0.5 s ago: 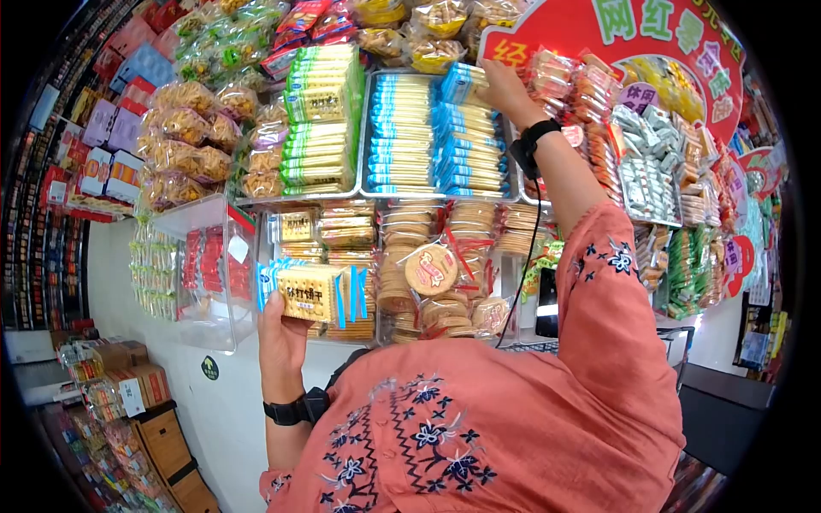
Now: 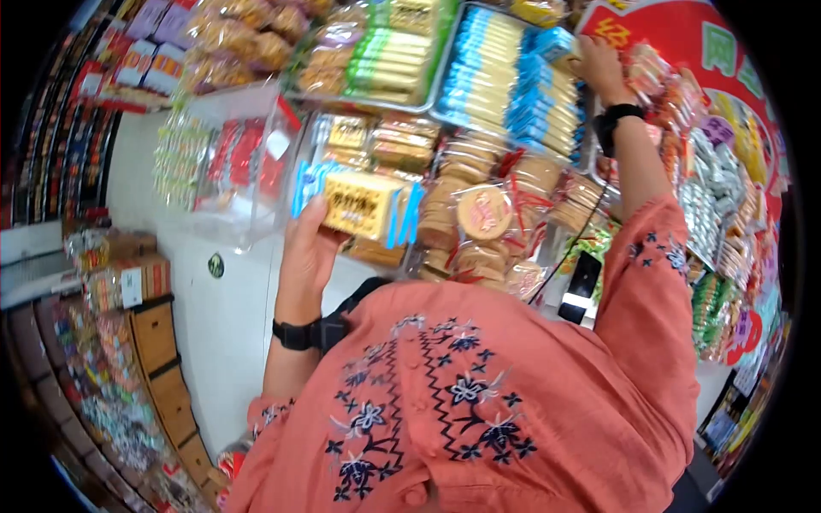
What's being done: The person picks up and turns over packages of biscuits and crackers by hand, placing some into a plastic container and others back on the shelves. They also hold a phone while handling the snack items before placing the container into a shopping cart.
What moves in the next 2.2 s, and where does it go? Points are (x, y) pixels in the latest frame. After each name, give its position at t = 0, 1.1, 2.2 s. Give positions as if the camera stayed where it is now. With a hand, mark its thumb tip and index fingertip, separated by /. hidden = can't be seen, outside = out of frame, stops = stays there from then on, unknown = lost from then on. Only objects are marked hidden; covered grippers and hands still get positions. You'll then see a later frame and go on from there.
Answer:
stack of blue-and-yellow soda cracker packs: (358, 205) (192, 148) (245, 163)
stack of blue-and-yellow soda cracker packs: (561, 50) (473, 89) (230, 167)
left hand: (316, 200)/(337, 184) (163, 147)/(184, 136) (230, 171)/(234, 134)
right hand: (573, 59)/(580, 36) (484, 95)/(483, 84) (224, 186)/(253, 158)

